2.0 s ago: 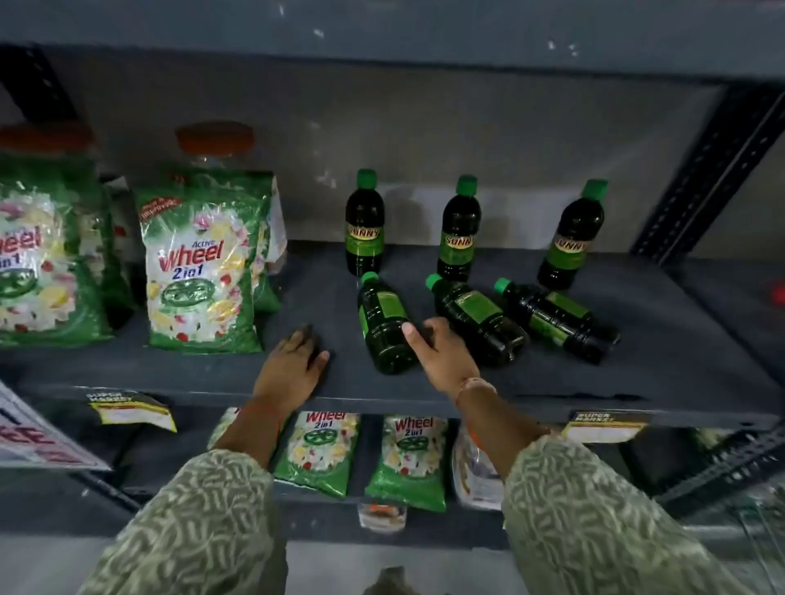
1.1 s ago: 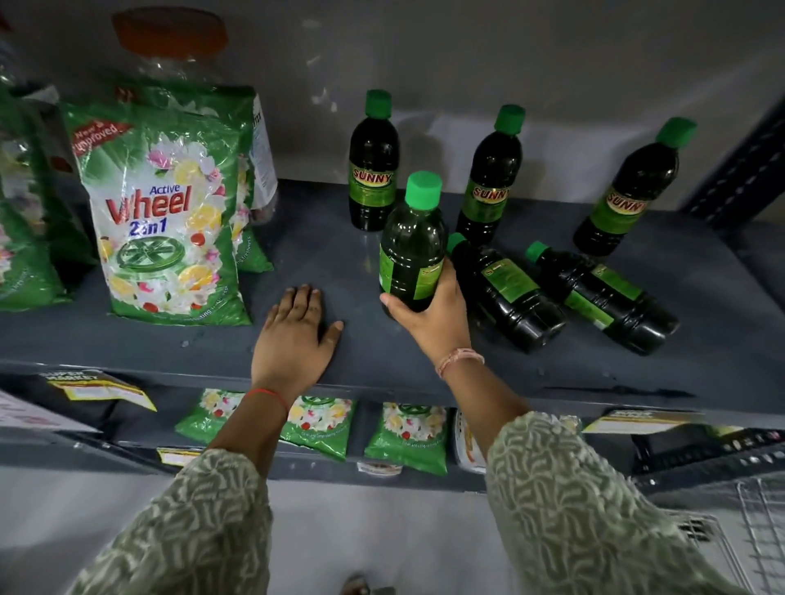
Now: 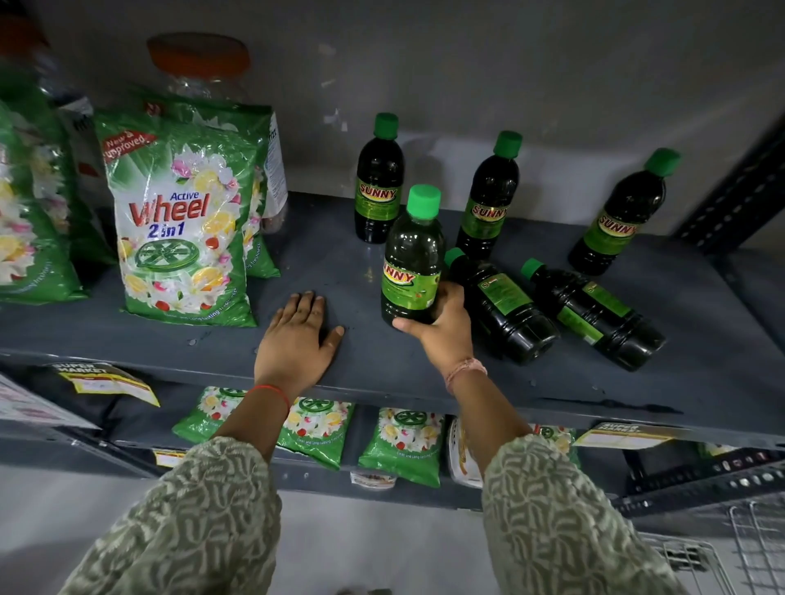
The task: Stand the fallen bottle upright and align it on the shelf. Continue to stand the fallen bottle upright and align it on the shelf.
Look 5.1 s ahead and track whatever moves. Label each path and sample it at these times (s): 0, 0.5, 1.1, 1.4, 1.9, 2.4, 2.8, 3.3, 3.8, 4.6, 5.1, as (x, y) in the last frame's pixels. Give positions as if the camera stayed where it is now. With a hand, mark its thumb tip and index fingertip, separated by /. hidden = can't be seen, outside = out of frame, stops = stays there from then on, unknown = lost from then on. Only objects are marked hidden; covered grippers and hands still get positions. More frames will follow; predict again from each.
dark Sunny bottle with green cap: (412, 260) (416, 262) (418, 312) (418, 313) (417, 319) stops
dark Sunny bottle with green cap: (503, 305) (503, 305) (503, 305) (503, 305) (490, 298) (505, 271) (507, 271) (502, 276) (495, 270) (500, 324) (499, 329)
dark Sunny bottle with green cap: (595, 314) (595, 314) (595, 314) (595, 314) (595, 314) (595, 314) (595, 314) (595, 314) (595, 314) (595, 314) (577, 301)
left hand: (339, 324)/(318, 291) (339, 325)/(318, 292) (336, 325)/(317, 294) (337, 326)/(318, 295) (353, 328)/(342, 296) (354, 327)/(344, 295) (354, 327)/(344, 296) (354, 326)/(345, 296) (354, 327)/(344, 297) (358, 338)/(350, 306) (357, 337)/(349, 305)
right hand: (393, 323)/(428, 287) (389, 325)/(427, 286) (403, 381)/(430, 344) (399, 386)/(430, 342) (464, 313)/(502, 302) (464, 302)/(527, 283) (468, 324)/(522, 284) (485, 335)/(505, 299) (463, 325)/(498, 299) (473, 389)/(494, 352) (561, 340)/(600, 301)

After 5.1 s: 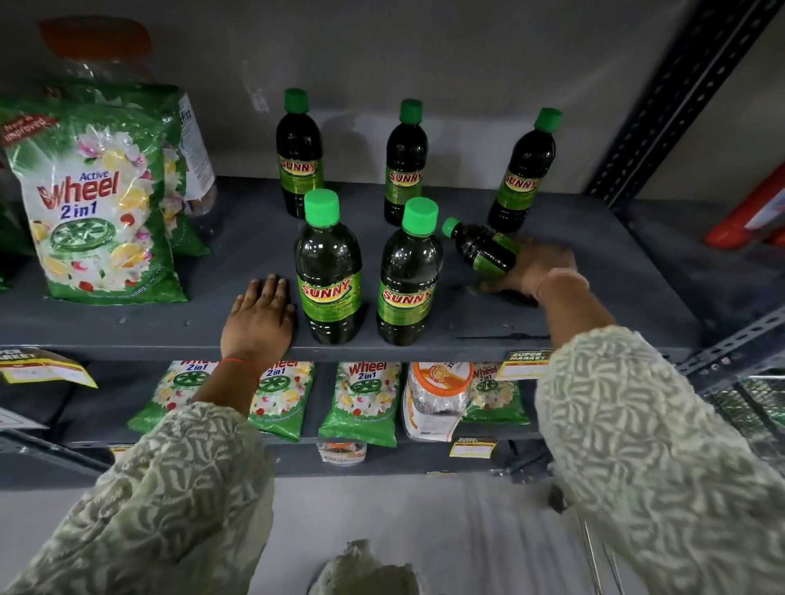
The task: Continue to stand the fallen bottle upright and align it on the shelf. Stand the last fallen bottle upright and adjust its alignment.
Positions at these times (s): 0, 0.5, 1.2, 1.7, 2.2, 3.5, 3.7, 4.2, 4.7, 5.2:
dark Sunny bottle with green cap: (408, 275) (408, 275) (408, 275) (408, 275) (408, 275) (408, 275) (408, 275) (403, 275) (433, 272) (433, 274)
dark Sunny bottle with green cap: (488, 252) (497, 233) (482, 227) (474, 229) (476, 231) (483, 276) (482, 274) (483, 277) (581, 282) (580, 282)
left hand: (288, 302)/(279, 274) (287, 304)/(281, 274) (287, 304)/(280, 274) (287, 303)/(281, 274) (289, 303)/(281, 273) (282, 299)/(276, 278) (291, 338)/(283, 329) (424, 339)/(389, 310) (450, 334)/(413, 308) (448, 337)/(408, 303)
right hand: (474, 285)/(509, 250) (458, 260)/(514, 244) (472, 283)/(490, 254) (467, 284)/(478, 256) (448, 284)/(481, 263) (468, 350)/(488, 316) (455, 349)/(499, 300) (459, 344)/(488, 304) (543, 343)/(572, 313) (539, 349)/(579, 303)

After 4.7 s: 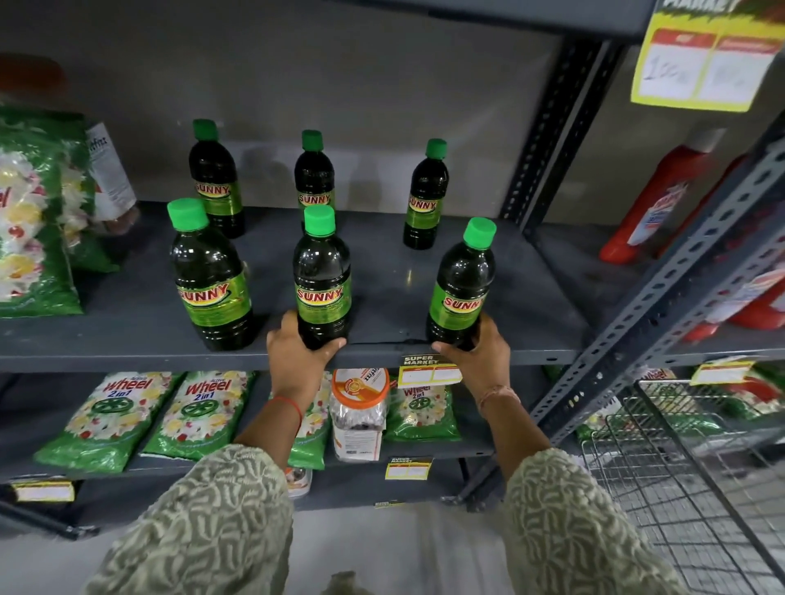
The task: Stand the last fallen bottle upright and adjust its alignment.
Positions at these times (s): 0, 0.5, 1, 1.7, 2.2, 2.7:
dark Sunny bottle with green cap: (211, 278) (211, 278) (211, 278) (162, 274) stops
left hand: (343, 340)/(309, 316) (341, 343)/(305, 311) (258, 333)/(180, 315) (200, 331)/(157, 301) (183, 345)/(150, 304) (180, 347)/(154, 308)
right hand: (432, 346)/(460, 318) (431, 353)/(469, 309) (311, 349)/(360, 289) (293, 342)/(322, 308) (300, 344)/(327, 307) (300, 344)/(326, 306)

